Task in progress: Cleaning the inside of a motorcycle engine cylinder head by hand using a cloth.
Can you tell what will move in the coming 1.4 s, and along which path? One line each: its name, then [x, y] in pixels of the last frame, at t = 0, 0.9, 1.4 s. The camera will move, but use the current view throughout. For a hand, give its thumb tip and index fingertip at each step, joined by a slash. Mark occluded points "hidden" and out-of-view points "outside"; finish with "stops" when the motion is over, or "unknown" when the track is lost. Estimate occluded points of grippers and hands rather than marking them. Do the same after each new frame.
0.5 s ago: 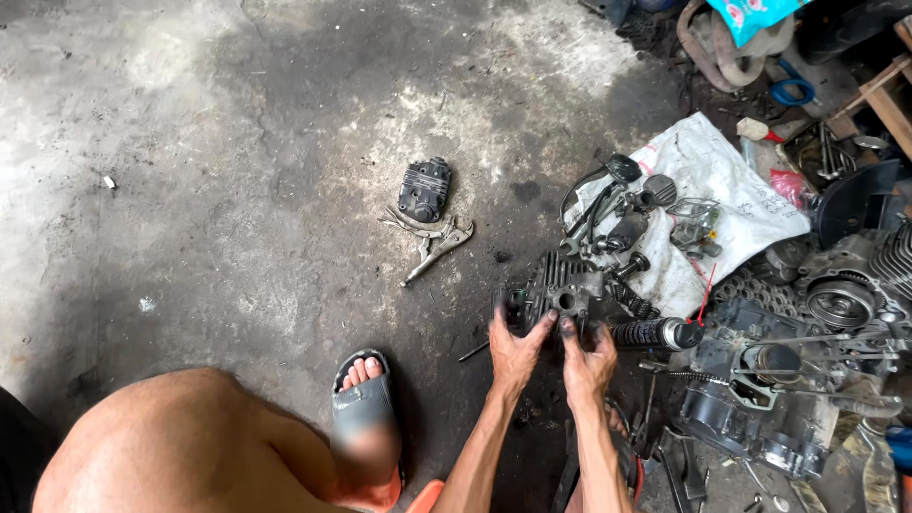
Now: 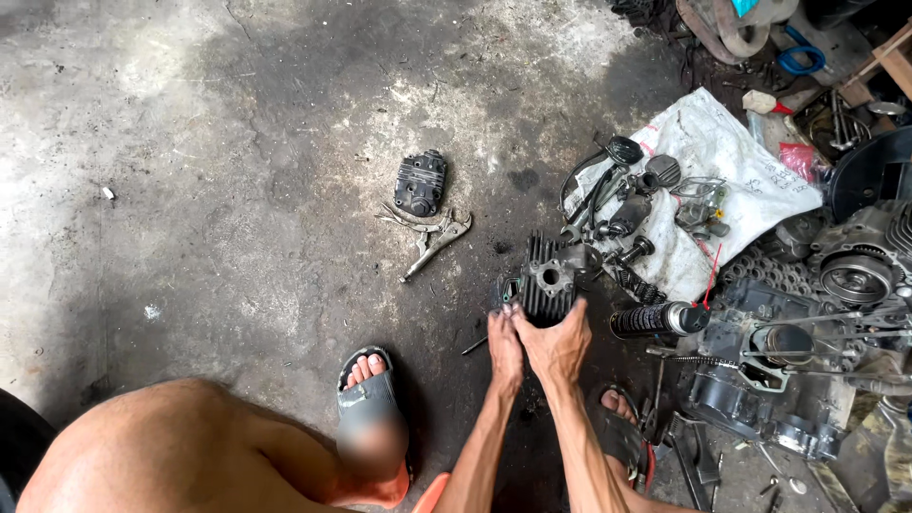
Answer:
finned metal cylinder head: [547, 285] [554, 299] [555, 309]
left hand: [509, 313]/[505, 310] [539, 316]/[494, 290] [545, 318]/[503, 298]
right hand: [514, 314]/[570, 301] [600, 322]/[574, 312] [595, 335]/[565, 334]

